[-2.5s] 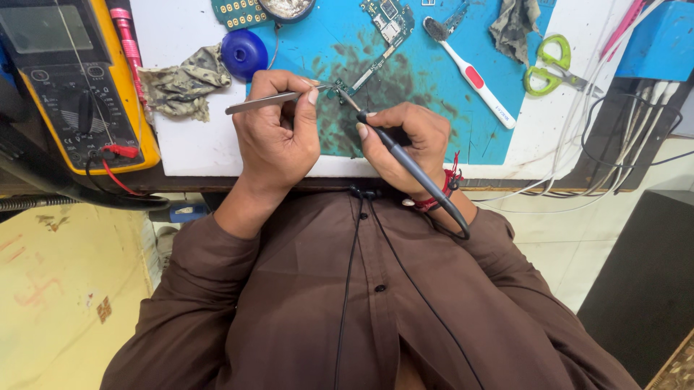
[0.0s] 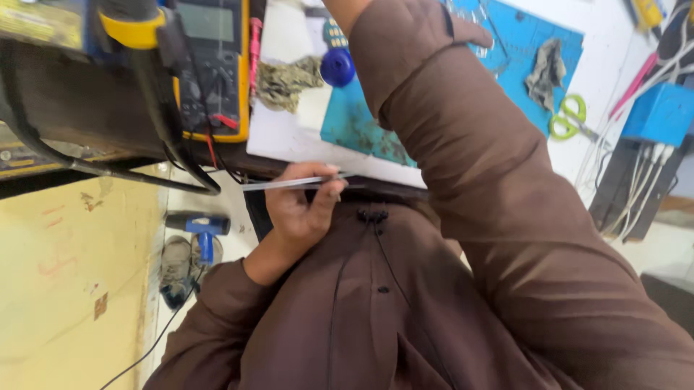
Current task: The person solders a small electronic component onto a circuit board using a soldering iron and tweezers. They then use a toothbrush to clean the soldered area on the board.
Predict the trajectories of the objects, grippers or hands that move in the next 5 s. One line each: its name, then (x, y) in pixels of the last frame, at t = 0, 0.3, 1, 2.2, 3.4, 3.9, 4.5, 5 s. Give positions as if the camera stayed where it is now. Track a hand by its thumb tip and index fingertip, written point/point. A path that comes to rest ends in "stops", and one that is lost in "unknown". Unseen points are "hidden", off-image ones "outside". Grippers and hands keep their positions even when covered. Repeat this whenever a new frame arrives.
metal tweezers: (295, 182) (307, 163) (338, 136) (337, 131) (350, 141) stops
white and red toothbrush: (490, 114) (490, 114) (453, 148) (433, 137) (447, 157) (428, 145) (426, 141) (445, 155)
green phone circuit board with narrow arm: hidden (454, 79) (435, 98) (426, 93) (422, 93) (415, 88) (408, 83) (410, 85)
left hand: (336, 183)/(328, 167) (337, 169)/(330, 150) (367, 132)/(364, 124) (366, 127)/(362, 118) (372, 134)/(369, 129) stops

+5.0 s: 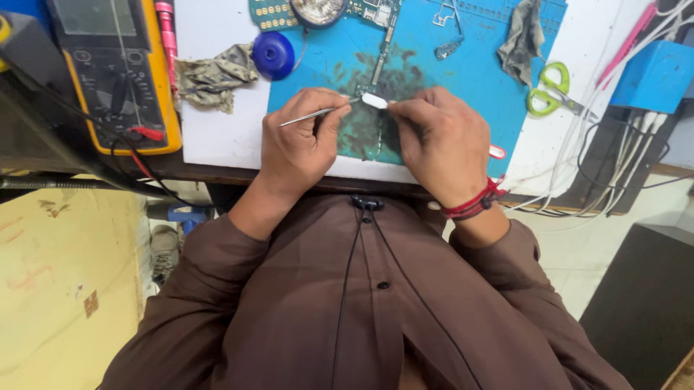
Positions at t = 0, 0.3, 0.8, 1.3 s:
white and red toothbrush: (432, 125) (431, 124) (435, 84) (427, 112)
right hand: (386, 108)/(384, 102) (386, 108)/(383, 101) (427, 72)/(429, 61) (403, 100)/(400, 88)

